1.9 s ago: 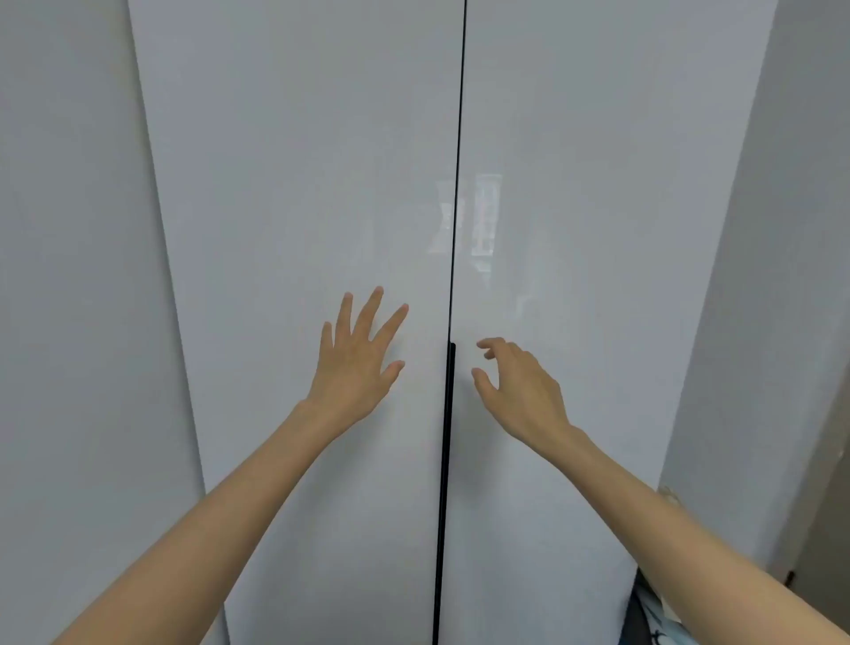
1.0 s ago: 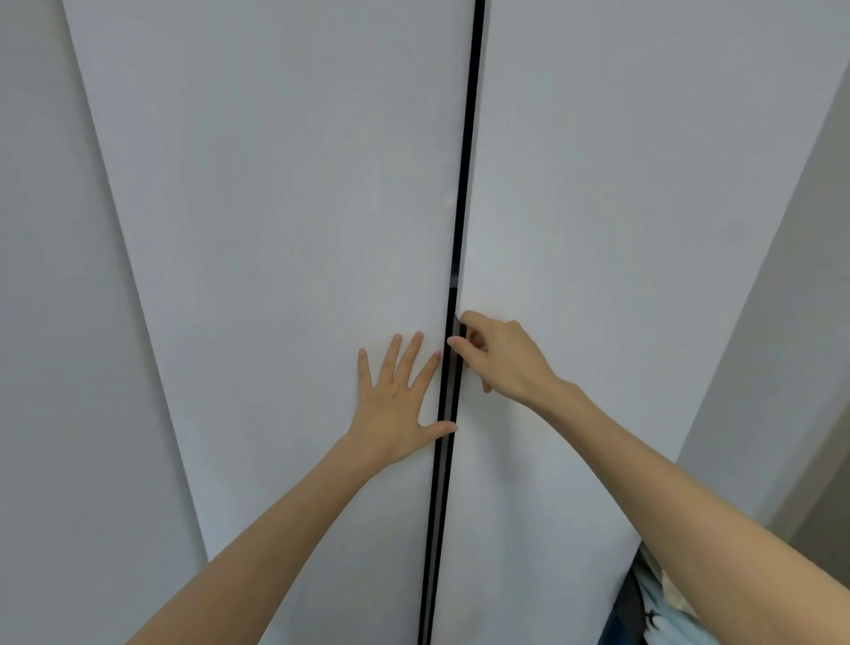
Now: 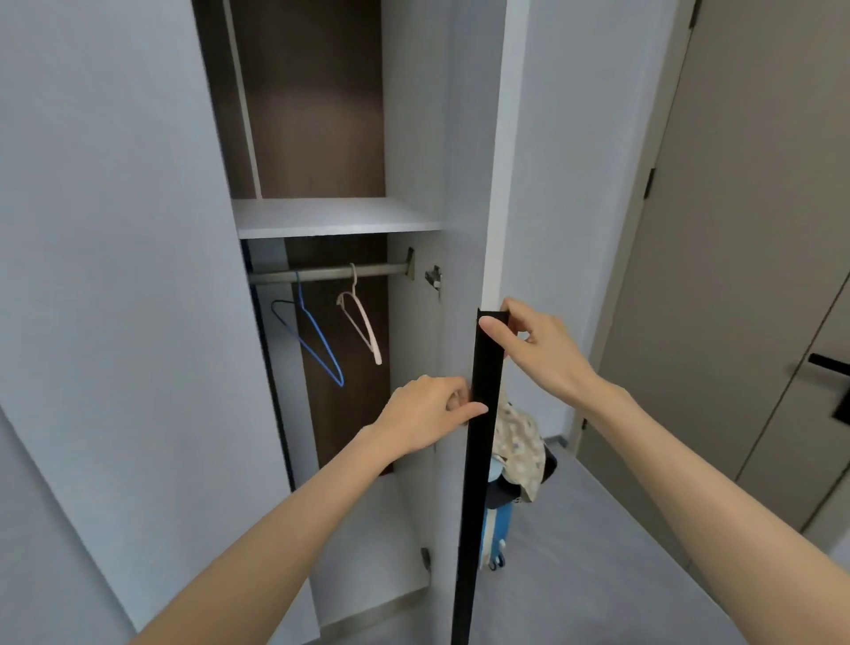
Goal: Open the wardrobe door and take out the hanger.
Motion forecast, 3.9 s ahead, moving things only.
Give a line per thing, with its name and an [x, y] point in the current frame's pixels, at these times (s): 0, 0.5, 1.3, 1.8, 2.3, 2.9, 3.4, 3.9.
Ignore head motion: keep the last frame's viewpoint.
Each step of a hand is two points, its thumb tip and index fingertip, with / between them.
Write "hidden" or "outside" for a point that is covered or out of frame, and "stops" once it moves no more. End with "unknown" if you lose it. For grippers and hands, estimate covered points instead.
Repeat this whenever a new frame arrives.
white wardrobe door with black handle: [467, 319] [492, 319] [475, 397] stops
plain white wardrobe door: [133, 319] [133, 319] [133, 319] [115, 303] [129, 325] [52, 403] outside outside
left hand: [486, 403]/[462, 409] [534, 398]/[519, 395] [271, 351]/[209, 315] [271, 333]/[201, 295] [254, 353]/[181, 314] [126, 455]/[51, 419] outside outside
right hand: [483, 315]/[508, 340] [565, 326]/[570, 335] [297, 320]/[298, 307] [223, 260]/[228, 250] [202, 275]/[216, 269] [24, 346]/[68, 347] outside outside

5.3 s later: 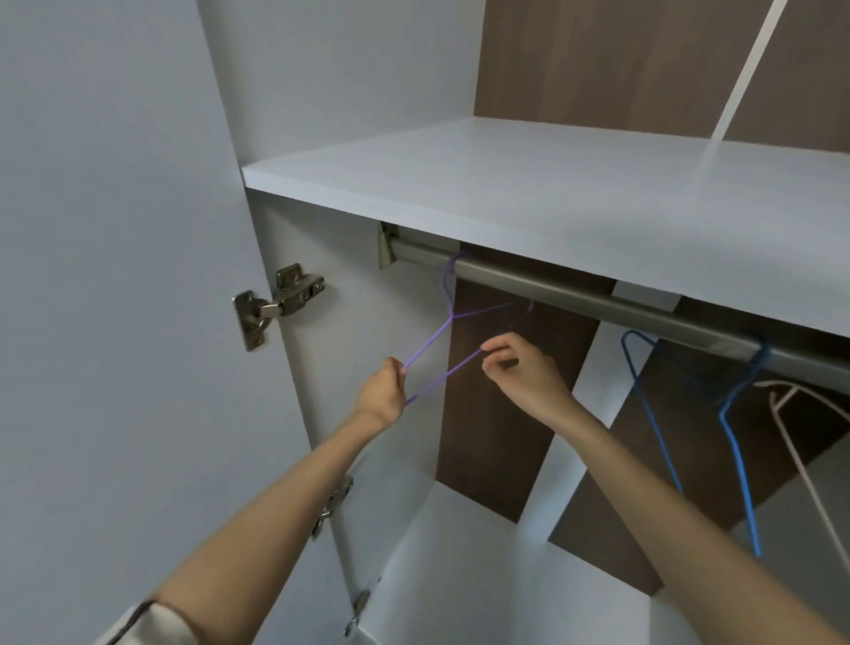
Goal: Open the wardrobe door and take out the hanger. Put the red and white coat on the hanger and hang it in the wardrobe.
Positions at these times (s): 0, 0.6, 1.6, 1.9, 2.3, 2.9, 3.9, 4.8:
purple hanger: [454, 335] [457, 346] outside hidden hidden hidden hidden hidden
left hand: [402, 368]/[397, 370] [409, 390]/[418, 399] outside unknown
right hand: [486, 362]/[479, 352] [459, 325]/[450, 316] outside unknown

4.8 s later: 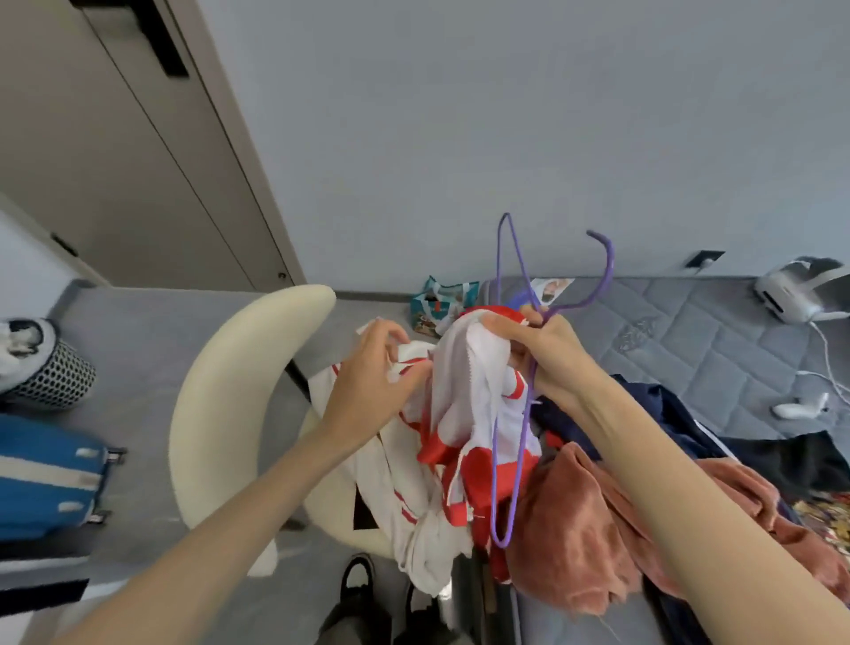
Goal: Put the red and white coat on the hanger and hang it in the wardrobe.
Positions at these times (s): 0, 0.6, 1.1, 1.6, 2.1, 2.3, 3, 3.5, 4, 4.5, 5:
purple hanger: [525, 352] [486, 272] [358, 528] outside [700, 497] [599, 480] [678, 504] outside outside [614, 626] [518, 480]
red and white coat: [471, 406] [383, 432] outside outside outside outside [434, 611] [392, 561] [392, 562] [424, 637] [355, 628]
left hand: [430, 360]/[411, 345] [307, 386]/[317, 388] [98, 499]/[148, 510] [74, 496]/[154, 512] [285, 406]/[278, 406] [483, 566]/[468, 485] [453, 463]/[467, 451] [350, 430]/[375, 405] [368, 411]/[364, 399] [508, 499]/[530, 489] [429, 396]/[381, 368]
right hand: [480, 321]/[537, 324] [407, 177]/[501, 184] [273, 568]/[267, 496] outside [538, 340]/[636, 513] [539, 396]/[572, 475] [596, 379]/[643, 443] [625, 578]/[636, 629] [623, 615]/outside [548, 518]/[571, 594] [634, 422]/[642, 428]

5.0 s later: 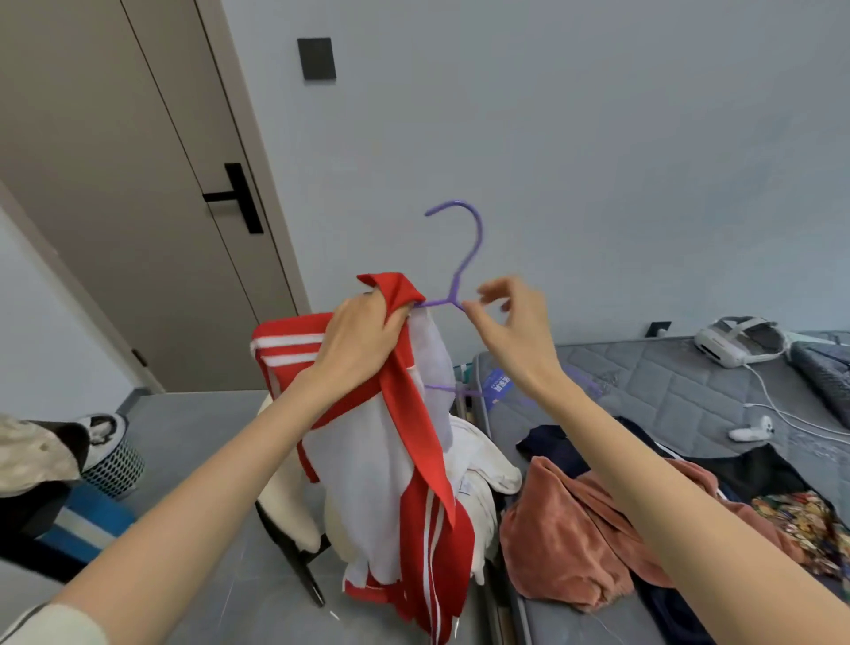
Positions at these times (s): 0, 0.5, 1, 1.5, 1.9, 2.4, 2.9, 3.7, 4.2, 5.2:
purple hanger: [445, 339] [409, 313] [332, 347] [360, 386] [391, 387] [396, 375] [416, 356] [385, 364] [441, 315] [489, 382]
red and white coat: [385, 452] [354, 480] [346, 487] [365, 482] [393, 489] [388, 490] [395, 480] [395, 490] [463, 451] [480, 496]
left hand: [408, 298]/[393, 303] [370, 312]/[351, 339] [287, 343]/[261, 377] [330, 382]/[313, 388] [362, 376]/[350, 378] [338, 357]/[355, 375] [370, 390]/[387, 420] [380, 339]/[387, 356] [429, 322]/[428, 300] [459, 375]/[440, 360]
right hand: [470, 300]/[478, 307] [374, 463]/[371, 447] [461, 414]/[483, 403] [503, 351]/[490, 345] [453, 353]/[468, 357] [430, 346]/[417, 351] [442, 333]/[448, 340] [420, 386]/[430, 395] [529, 343]/[529, 341] [486, 362]/[507, 361]

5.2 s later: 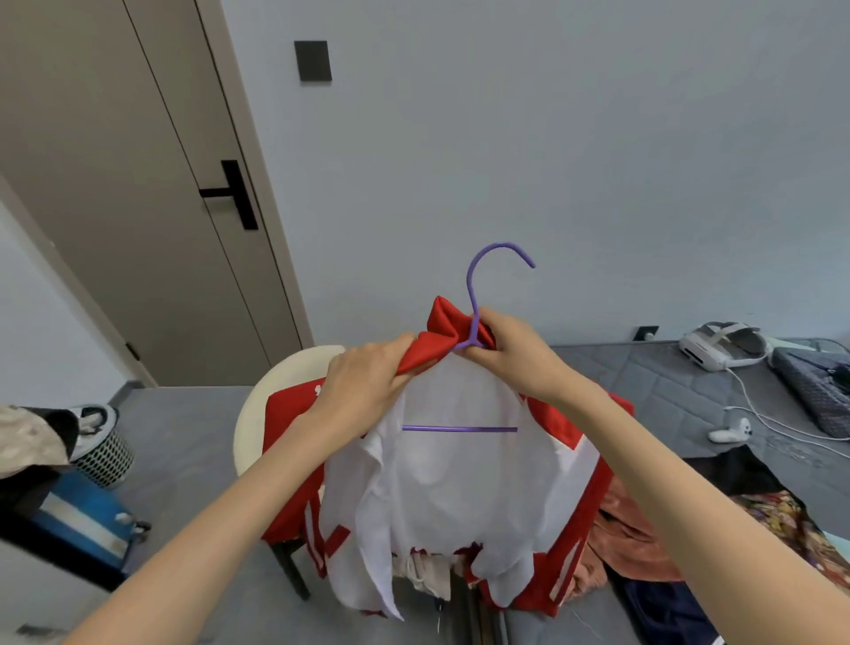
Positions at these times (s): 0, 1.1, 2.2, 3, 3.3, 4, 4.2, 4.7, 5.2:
purple hanger: [465, 372] [403, 400] [394, 413] stops
red and white coat: [445, 472] [404, 438] [413, 477] [410, 478] [410, 480] [409, 488] [410, 487] [407, 473] [409, 477]
left hand: [428, 359]/[412, 346] [368, 374]/[365, 380] [389, 517]/[358, 514] [395, 489]/[388, 463] [406, 525]/[401, 502] [420, 565]/[411, 555] [400, 537]/[402, 532] [390, 474]/[390, 459] [410, 498]/[420, 514]
right hand: [455, 348]/[475, 347] [418, 374]/[421, 367] [450, 508]/[463, 490] [444, 485]/[445, 468] [446, 484]/[450, 495] [428, 541]/[435, 549] [450, 509]/[456, 523] [425, 467]/[415, 468] [440, 501]/[420, 492]

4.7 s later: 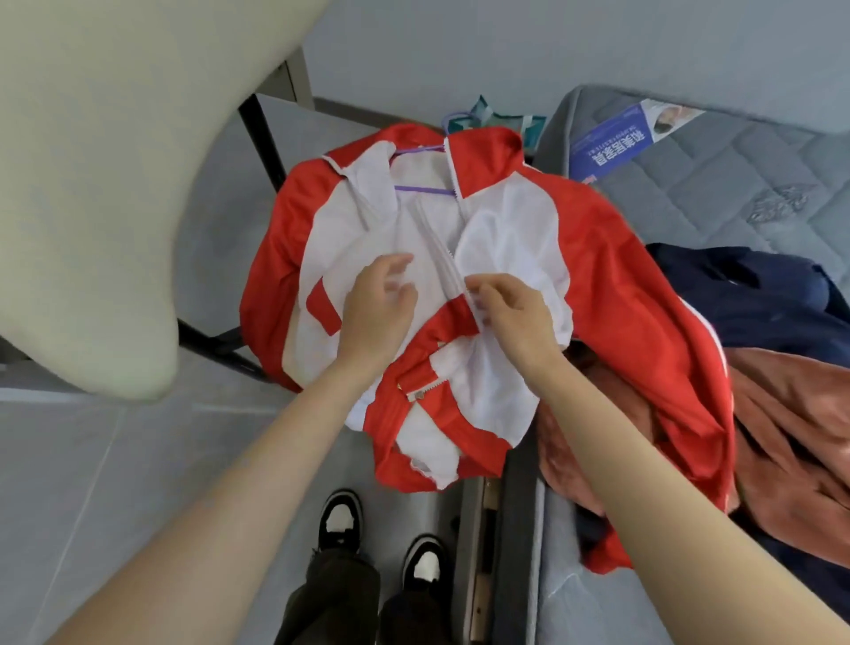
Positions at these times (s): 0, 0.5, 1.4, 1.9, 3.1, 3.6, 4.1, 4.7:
red and white coat: [445, 293] [443, 296] [434, 303] [427, 299] [429, 311] stops
left hand: [409, 285]/[412, 254] [438, 334]/[449, 362] [392, 379]/[381, 368] [369, 390]/[358, 370] [408, 418]/[379, 395] [419, 434]/[392, 409] [414, 452]/[405, 445] [407, 451]/[391, 435]
right hand: [486, 289]/[463, 286] [495, 354]/[459, 329] [432, 439]/[416, 436] [424, 403]/[412, 400] [428, 451]/[423, 443] [434, 453]/[433, 441] [434, 455]/[434, 459] [449, 464]/[451, 484]

